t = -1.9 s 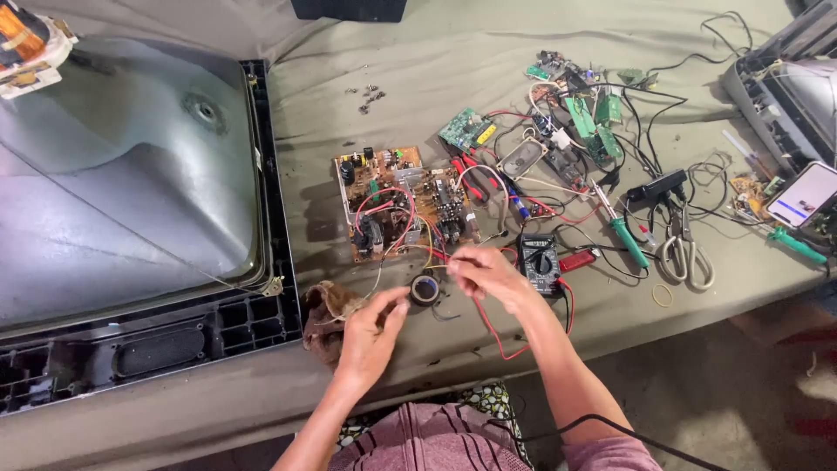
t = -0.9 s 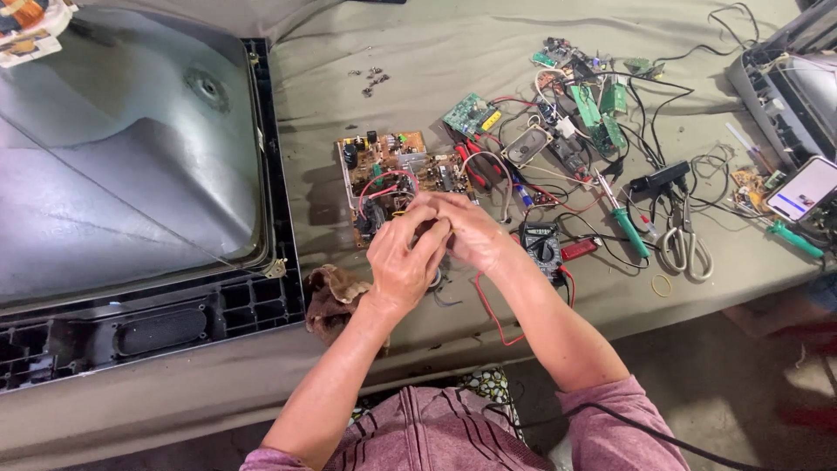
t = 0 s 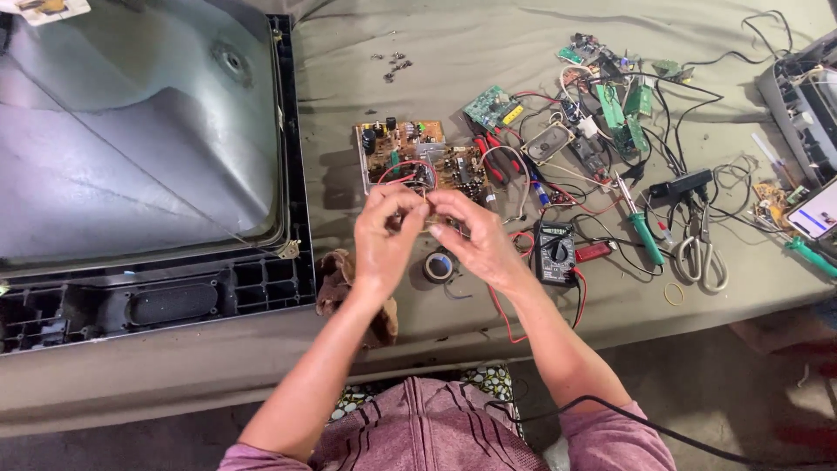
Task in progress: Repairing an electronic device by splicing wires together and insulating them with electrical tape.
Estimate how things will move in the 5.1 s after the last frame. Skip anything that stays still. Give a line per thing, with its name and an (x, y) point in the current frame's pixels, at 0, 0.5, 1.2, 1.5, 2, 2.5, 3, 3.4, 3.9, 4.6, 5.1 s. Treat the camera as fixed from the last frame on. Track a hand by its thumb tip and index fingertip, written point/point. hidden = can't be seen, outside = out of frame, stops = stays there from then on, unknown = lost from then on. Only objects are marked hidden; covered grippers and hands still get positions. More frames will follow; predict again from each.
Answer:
thin yellow wire: (426, 209) (426, 179) (471, 210) (485, 199) (473, 207) (458, 210) (411, 211) (388, 210) (393, 223) (417, 219) (431, 222)
gray wire: (393, 260) (393, 260) (377, 253) (339, 250) hidden hidden hidden hidden hidden hidden hidden
short blue wire: (454, 294) (454, 294) (454, 294) (454, 294) (454, 294) (454, 294) (457, 294) hidden hidden (507, 208) (471, 215)
left hand: (423, 209)/(426, 210) (317, 211)/(322, 200) (336, 274)/(344, 265) (290, 266)/(297, 254) (316, 252)/(304, 219) (456, 218)/(472, 210) (407, 210)/(420, 203) (380, 210)/(400, 206) (375, 215)/(396, 216) (383, 228)/(405, 208) (407, 238)/(423, 226)
right hand: (428, 227)/(422, 198) (441, 193)/(436, 182) (513, 192)/(509, 182) (548, 178)/(543, 170) (505, 194)/(505, 183) (469, 205)/(465, 195) (462, 301)/(468, 295) (474, 285)/(472, 280) (499, 252)/(496, 250) (525, 211)/(499, 181) (477, 219)/(472, 209)

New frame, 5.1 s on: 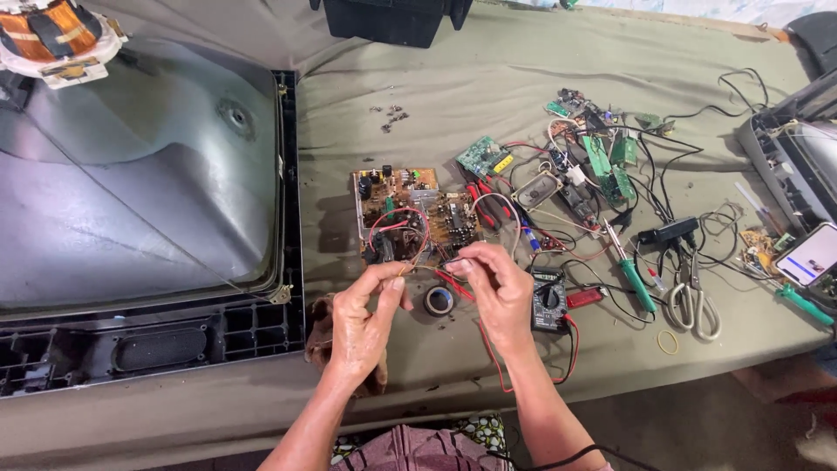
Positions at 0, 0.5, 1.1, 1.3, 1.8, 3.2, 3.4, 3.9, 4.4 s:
short blue wire: (456, 260) (448, 266) (433, 274) (431, 274) (435, 273) hidden hidden hidden (428, 269)
left hand: (398, 282)/(413, 270) (412, 281)/(426, 272) (416, 283)/(427, 278) (417, 282)/(426, 278) (417, 274)/(433, 278) (398, 255)/(428, 227) (409, 250)/(426, 222) (433, 279)/(437, 282) (405, 278)/(416, 279)
right hand: (464, 263)/(460, 254) (462, 263)/(457, 264) (443, 279)/(439, 274) (440, 276)/(436, 273) (440, 276)/(437, 272) (434, 267)/(430, 264) (426, 268)/(424, 270) (449, 260)/(444, 259) (432, 273)/(428, 251)

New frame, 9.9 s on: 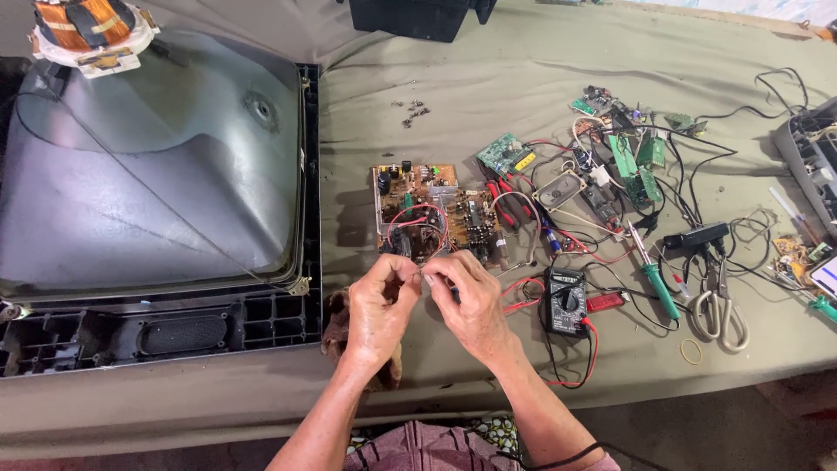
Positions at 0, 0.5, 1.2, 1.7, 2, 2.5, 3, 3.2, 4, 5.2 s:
thin yellow wire: (420, 266) (417, 265) (424, 262) (426, 263) (427, 264) (431, 264) (432, 265) (432, 266) (436, 263) (438, 262)
left hand: (414, 280)/(416, 281) (413, 280)/(415, 283) (416, 274)/(422, 278) (420, 271)/(427, 287) (423, 278)/(429, 286) (425, 275)/(430, 283) (427, 275)/(429, 281) (428, 274)/(430, 271) (431, 270)/(438, 264) (437, 273)/(438, 266)
right hand: (431, 269)/(422, 268) (426, 267)/(422, 269) (432, 271)/(431, 265) (434, 267)/(432, 267) (434, 269)/(432, 267) (441, 273)/(438, 271) (442, 272)/(439, 266) (443, 271)/(440, 268) (444, 268)/(448, 262) (447, 263)/(443, 261)

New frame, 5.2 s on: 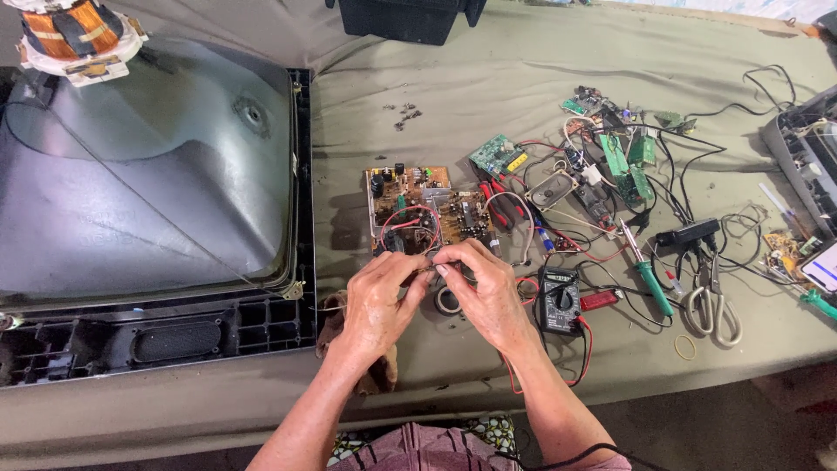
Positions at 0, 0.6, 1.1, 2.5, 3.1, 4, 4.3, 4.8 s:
black electrical tape roll: (447, 301) (447, 301) (447, 301) (447, 301) (447, 301) (451, 287) (481, 262) (468, 267)
thin yellow wire: (430, 263) (432, 262) (430, 264) (429, 268) (427, 267) (418, 270) stops
left hand: (429, 274)/(431, 267) (429, 267)/(431, 267) (432, 270)/(434, 257) (428, 271)/(432, 266) (408, 269)/(417, 274) (388, 268)/(403, 262) (399, 294)/(425, 287) (389, 279)/(404, 267)
right hand: (439, 264)/(436, 262) (442, 264)/(438, 263) (447, 262)/(444, 261) (445, 276)/(438, 270) (466, 272)/(463, 267) (459, 300)/(459, 295) (512, 266)/(503, 258) (501, 265)/(481, 261)

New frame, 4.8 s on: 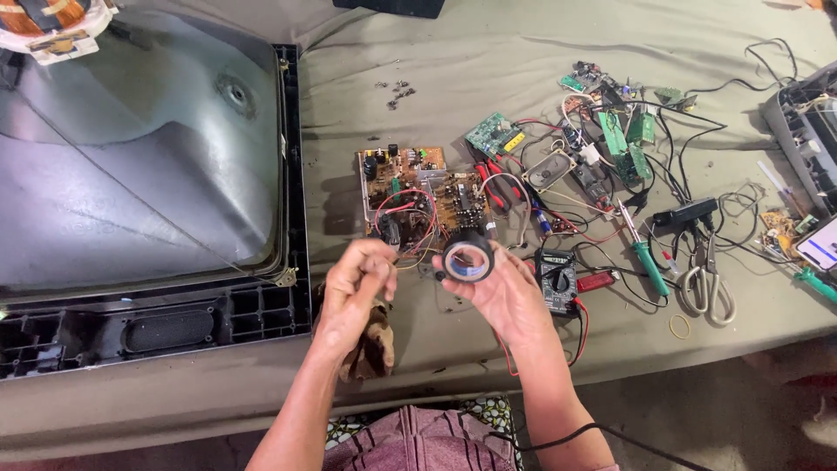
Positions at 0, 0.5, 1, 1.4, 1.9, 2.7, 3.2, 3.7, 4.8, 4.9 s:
black electrical tape roll: (467, 258) (444, 278) (416, 272) (418, 273) (423, 278) (427, 274) (431, 270) (438, 266) (397, 264) (400, 267)
thin yellow wire: (411, 263) (423, 247) (422, 239) (419, 237) (421, 242) stops
left hand: (381, 266)/(397, 254) (410, 279)/(418, 259) (410, 260)/(422, 255) (409, 271)/(417, 283) (418, 268)/(418, 286) (416, 264)/(419, 287) (421, 265)/(418, 297) (414, 257)/(422, 271) (400, 261)/(401, 275) (404, 260)/(407, 273)
right hand: (499, 250)/(477, 247) (470, 287)/(460, 288) (457, 279)/(449, 261) (411, 296)/(411, 247) (417, 317)/(431, 240) (412, 303)/(427, 238) (442, 284)/(430, 239) (449, 280)/(434, 240) (419, 291)/(417, 274) (409, 292)/(410, 277)

